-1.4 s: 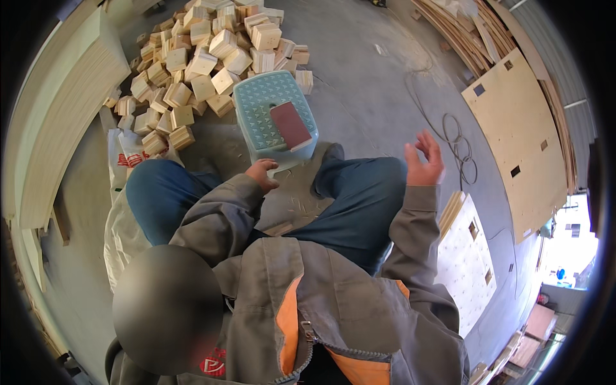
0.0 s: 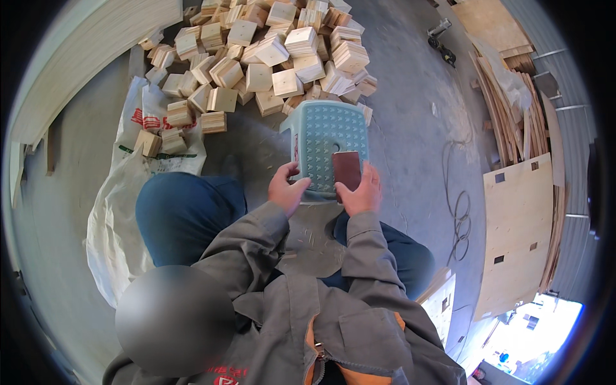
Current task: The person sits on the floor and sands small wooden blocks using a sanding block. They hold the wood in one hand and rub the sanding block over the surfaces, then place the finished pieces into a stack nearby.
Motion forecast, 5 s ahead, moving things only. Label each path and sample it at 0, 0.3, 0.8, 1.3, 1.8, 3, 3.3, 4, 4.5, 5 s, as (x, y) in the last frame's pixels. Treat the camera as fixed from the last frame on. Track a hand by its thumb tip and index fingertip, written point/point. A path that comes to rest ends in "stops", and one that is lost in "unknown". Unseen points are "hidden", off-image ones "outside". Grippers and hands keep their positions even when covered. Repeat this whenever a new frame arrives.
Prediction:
reddish-brown sanding block: (346, 172) (343, 170) (341, 167) (337, 168) (337, 168) (364, 200) (360, 200) (357, 195) (367, 151) (369, 191)
layered wooden block: (350, 57) (350, 57) (350, 57) (352, 58) (349, 56) (337, 166) (338, 165) (345, 170) stops
left hand: (308, 181)/(296, 163) (293, 178)/(280, 161) (319, 103)/(306, 74) (346, 64)/(347, 36) (341, 63)/(344, 41) (322, 196)/(311, 144) (331, 195)/(322, 142) (341, 191)/(335, 149) stops
right hand: (339, 186)/(367, 161) (329, 186)/(354, 163) (328, 180)/(352, 162) (326, 184)/(349, 164) (326, 184)/(350, 164) (351, 200)/(376, 189) (340, 208)/(371, 188) (344, 212)/(364, 185) (364, 154)/(372, 135) (370, 195)/(374, 174)

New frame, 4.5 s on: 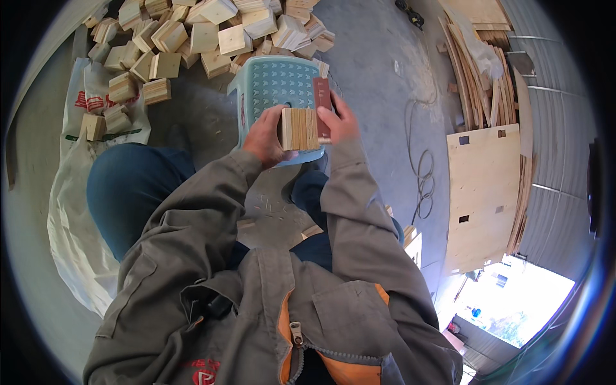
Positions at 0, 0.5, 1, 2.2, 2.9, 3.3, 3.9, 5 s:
reddish-brown sanding block: (322, 108) (327, 153) (327, 130) (324, 174) (329, 105) (321, 167) (326, 96) (312, 98)
right hand: (320, 112)/(329, 91) (327, 156)/(331, 133) (328, 132)/(330, 113) (330, 175)/(330, 156) (328, 104)/(331, 88) (311, 176)/(331, 148) (317, 103)/(331, 79) (297, 110)/(311, 82)

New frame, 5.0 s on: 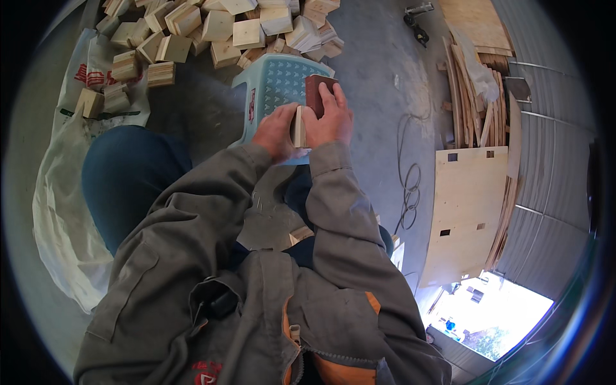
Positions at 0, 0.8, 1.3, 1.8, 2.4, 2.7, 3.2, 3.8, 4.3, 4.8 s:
reddish-brown sanding block: (321, 101) (310, 127) (313, 127) (313, 156) (336, 140) (328, 164) (319, 166) (319, 163) (320, 164) (325, 112)
layered wooden block: (309, 128) (304, 128) (305, 127) (310, 126) (307, 129) (310, 130) (304, 133) (294, 122) (298, 131) (303, 133)
left hand: (302, 152)/(300, 109) (302, 143)/(300, 107) (302, 146)/(298, 106) (303, 147)/(298, 107) (299, 151)/(297, 107) (299, 151)/(296, 104) (294, 154)/(298, 108) (293, 146)/(280, 88) (293, 156)/(284, 102) (297, 154)/(292, 110)
right hand: (306, 111)/(322, 85) (298, 142)/(308, 112) (299, 141)/(313, 113) (299, 171)/(312, 142) (334, 138)/(345, 125) (327, 163)/(336, 149) (316, 166)/(329, 149) (321, 165)/(331, 150) (324, 165)/(329, 149) (323, 110)/(333, 95)

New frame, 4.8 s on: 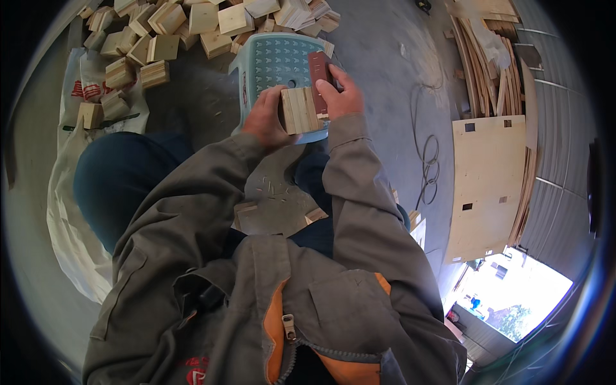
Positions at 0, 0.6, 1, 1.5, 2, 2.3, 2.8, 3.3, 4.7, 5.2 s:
reddish-brown sanding block: (321, 85) (335, 162) (319, 78) (344, 142) (315, 93) (316, 73) (304, 141) (305, 64) (324, 142) (317, 74)
right hand: (318, 83)/(328, 67) (327, 167)/(345, 144) (312, 89)/(321, 66) (337, 142)/(351, 125) (307, 107)/(314, 81) (305, 87)/(313, 63) (295, 159)/(301, 131) (294, 77)/(301, 54) (311, 156)/(322, 130) (308, 88)/(315, 63)

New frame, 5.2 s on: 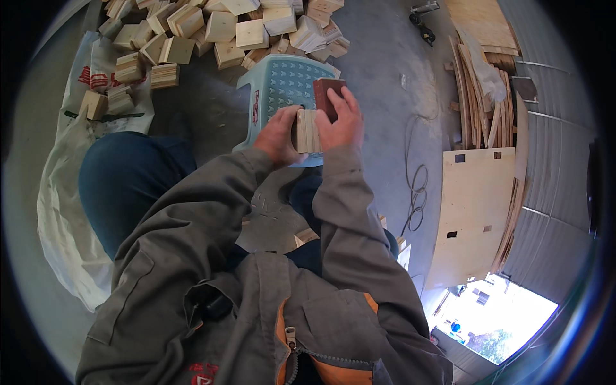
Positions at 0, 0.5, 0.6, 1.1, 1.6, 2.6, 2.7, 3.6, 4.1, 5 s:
reddish-brown sanding block: (330, 103) (321, 144) (315, 163) (322, 101) (317, 156) (351, 149) (351, 151) (333, 147) (337, 159) (331, 138)
layered wooden block: (312, 131) (315, 129) (314, 129) (312, 131) (314, 128) (311, 130) (312, 130) (306, 116) (304, 125) (311, 127)
left hand: (305, 151)/(302, 108) (309, 148)/(303, 107) (311, 147)/(302, 106) (307, 151)/(301, 107) (311, 148)/(302, 107) (304, 154)/(301, 107) (304, 154)/(300, 105) (295, 139)/(302, 97) (302, 155)/(287, 95) (303, 147)/(299, 103)
right hand: (320, 115)/(329, 92) (306, 158)/(318, 133) (301, 177)/(313, 151) (312, 113)/(322, 90) (305, 172)/(316, 146) (350, 146)/(360, 132) (350, 147)/(360, 133) (330, 150)/(341, 131) (326, 165)/(348, 144) (316, 149)/(331, 126)

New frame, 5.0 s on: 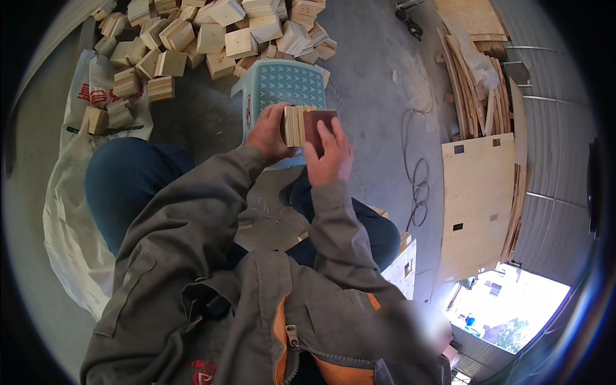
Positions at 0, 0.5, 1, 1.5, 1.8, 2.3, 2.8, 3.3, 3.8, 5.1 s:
reddish-brown sanding block: (321, 135) (309, 126) (311, 130) (306, 142) (313, 94) (311, 169) (322, 100) (319, 156) (323, 115) (313, 96)
right hand: (307, 146)/(319, 123) (297, 139)/(306, 114) (297, 143)/(308, 117) (296, 156)/(304, 131) (301, 102)/(311, 81) (299, 182)/(309, 157) (313, 110)/(323, 89) (306, 166)/(318, 142) (312, 125)/(323, 104) (305, 105)/(316, 85)

